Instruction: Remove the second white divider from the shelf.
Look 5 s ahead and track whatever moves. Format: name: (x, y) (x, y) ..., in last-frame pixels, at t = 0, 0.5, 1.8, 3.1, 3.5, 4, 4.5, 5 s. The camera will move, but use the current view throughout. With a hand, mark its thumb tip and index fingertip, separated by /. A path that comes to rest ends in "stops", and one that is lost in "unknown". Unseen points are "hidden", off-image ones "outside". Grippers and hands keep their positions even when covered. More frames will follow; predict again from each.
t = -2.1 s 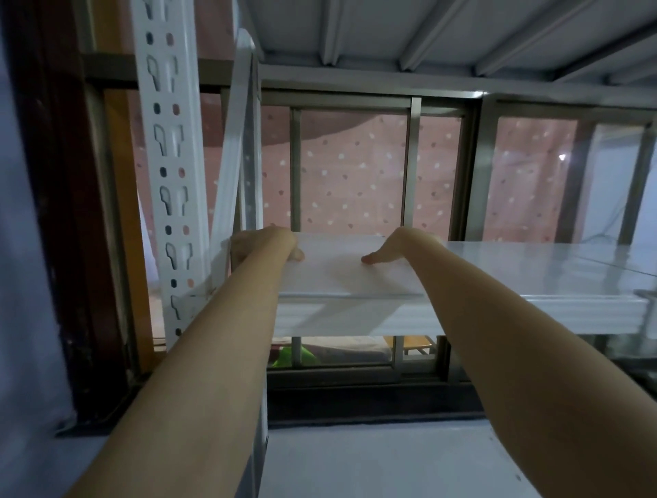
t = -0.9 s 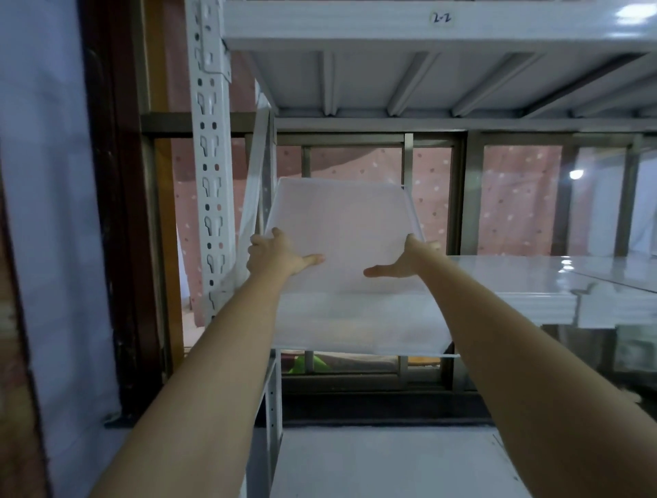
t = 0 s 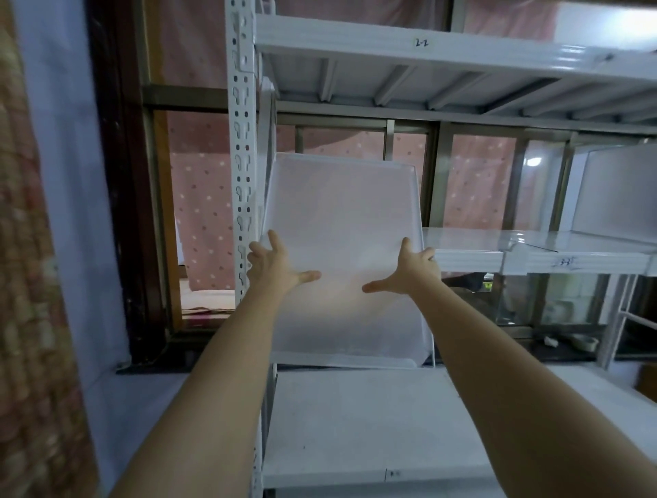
translucent white divider panel: (344, 259) (385, 261) outside outside outside outside outside outside
left hand: (322, 274)/(268, 230) (362, 275)/(307, 227) outside outside outside outside/(638, 240) outside/(620, 222) outside/(607, 228)
right hand: (362, 289)/(407, 242) (405, 292)/(455, 240) outside outside outside outside outside outside

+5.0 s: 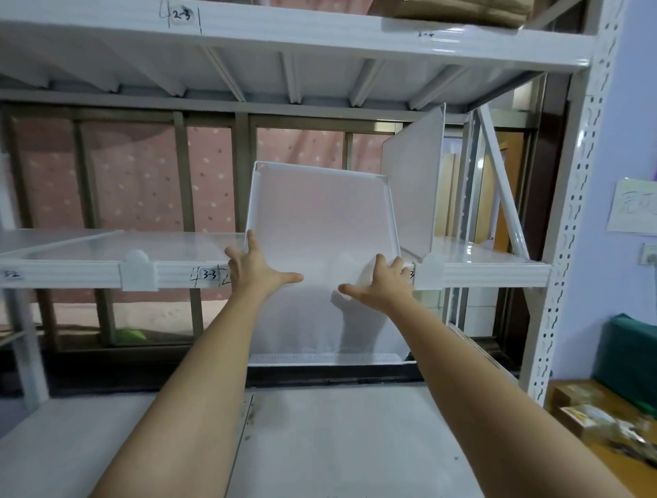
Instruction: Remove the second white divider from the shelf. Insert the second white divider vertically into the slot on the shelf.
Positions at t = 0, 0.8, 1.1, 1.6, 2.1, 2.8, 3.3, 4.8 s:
translucent white divider panel: (322, 262) (322, 261) (325, 262) (318, 261) (318, 261) (363, 200) (361, 174) (342, 181)
left hand: (304, 276)/(249, 230) (301, 274)/(249, 235) (291, 303)/(250, 251) (280, 349)/(231, 277) (293, 303)/(241, 260) (379, 146)/(356, 94) (391, 100)/(384, 57) (364, 118)/(357, 95)
right hand: (339, 288)/(377, 264) (316, 361)/(296, 296) (305, 350)/(298, 286) (307, 353)/(302, 296) (329, 345)/(309, 287) (353, 239)/(363, 184) (343, 198)/(359, 139) (331, 186)/(346, 147)

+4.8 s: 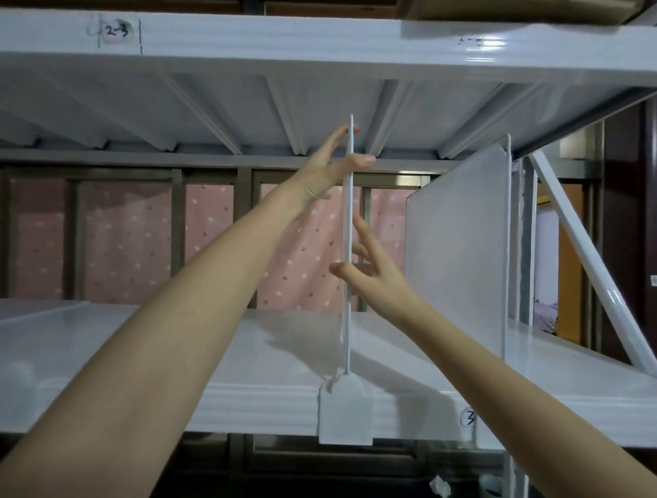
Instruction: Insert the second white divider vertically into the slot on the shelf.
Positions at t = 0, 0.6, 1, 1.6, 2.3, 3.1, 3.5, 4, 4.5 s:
translucent white divider panel: (348, 252) (344, 252) (342, 248) (336, 252) (349, 255) (347, 255) (347, 252) (346, 252) (334, 250)
white plastic divider holder clip: (346, 411) (346, 411) (346, 411) (346, 411) (346, 411) (346, 411) (346, 410) (346, 411) (331, 411)
left hand: (379, 157)/(368, 130) (371, 156)/(368, 136) (357, 156)/(356, 132) (344, 160)/(344, 135) (369, 173)/(360, 138) (359, 220)/(356, 187) (349, 445)/(342, 382) (334, 442)/(326, 377) (319, 438)/(307, 377)
right hand: (328, 261)/(350, 202) (324, 293)/(335, 229) (326, 294)/(334, 232) (326, 298)/(327, 235) (335, 321)/(350, 248) (343, 389)/(346, 308) (368, 458)/(363, 382) (363, 442)/(365, 377) (347, 439)/(353, 374)

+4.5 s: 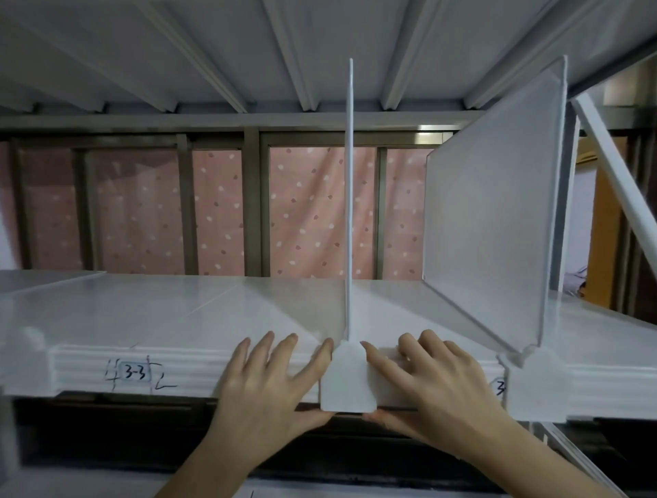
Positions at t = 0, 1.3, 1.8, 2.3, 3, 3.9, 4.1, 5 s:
translucent white divider panel: (349, 208) (285, 201) (239, 209) (214, 211) (213, 202) (223, 211) stops
white plastic divider holder clip: (348, 379) (265, 374) (211, 371) (176, 368) (169, 369) (167, 362) (167, 357) (167, 357)
left hand: (335, 405)/(322, 344) (242, 412)/(244, 350) (184, 410)/(188, 352) (139, 401)/(152, 362) (131, 416)/(149, 352) (118, 413)/(123, 336) (100, 421)/(111, 335) unknown
right hand: (365, 407)/(370, 342) (282, 394)/(284, 339) (218, 394)/(231, 340) (177, 394)/(195, 340) (157, 392)/(178, 337) (155, 418)/(177, 342) (147, 422)/(167, 348) unknown

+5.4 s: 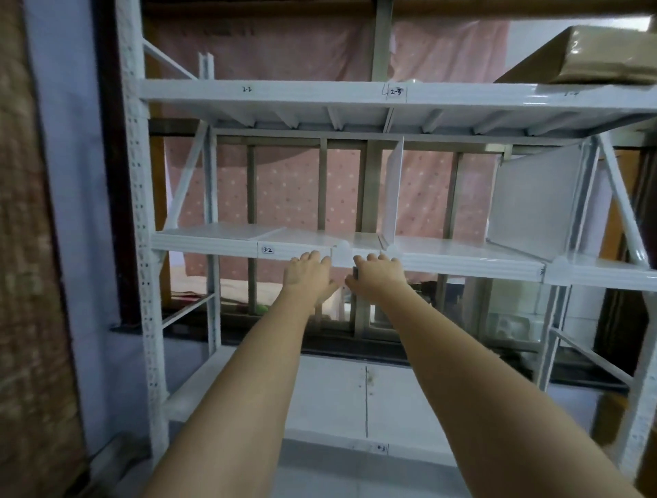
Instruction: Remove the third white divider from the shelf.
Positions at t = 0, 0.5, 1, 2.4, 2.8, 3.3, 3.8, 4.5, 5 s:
translucent white divider panel: (224, 231) (224, 231) (224, 231) (224, 231) (224, 231) (224, 231) (230, 232) (228, 232) (223, 216)
left hand: (337, 276)/(325, 257) (186, 298)/(166, 281) (103, 290)/(84, 267) (186, 218)/(184, 208) (197, 218)/(196, 210) (199, 226)/(191, 223) (203, 228)/(194, 228) (203, 223)/(189, 217) (200, 208)/(179, 194)
right hand: (347, 272)/(358, 261) (204, 294)/(216, 276) (126, 283)/(144, 260) (198, 222)/(213, 214) (224, 221)/(242, 217) (234, 224)/(254, 218) (234, 232)/(260, 233) (225, 229)/(255, 230) (212, 218)/(257, 218)

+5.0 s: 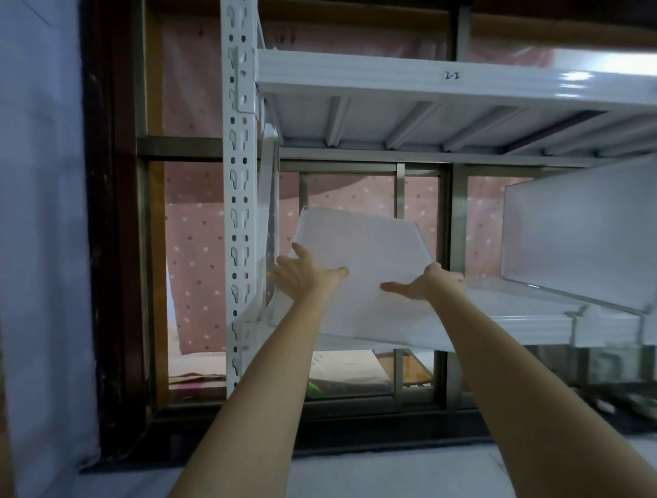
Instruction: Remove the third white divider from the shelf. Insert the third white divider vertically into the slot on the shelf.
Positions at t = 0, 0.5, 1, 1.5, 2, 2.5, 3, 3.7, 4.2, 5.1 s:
translucent white divider panel: (359, 277) (403, 279) (501, 312) (571, 344) outside outside outside outside outside outside
left hand: (347, 269)/(294, 246) (391, 299)/(325, 260) (508, 372)/(414, 319) (574, 426)/(461, 346) outside/(522, 378) outside/(604, 317) outside/(627, 240) outside/(648, 216) outside outside
right hand: (372, 285)/(425, 277) (415, 310)/(470, 269) (543, 380)/(582, 295) (623, 435)/outside outside outside outside outside outside outside

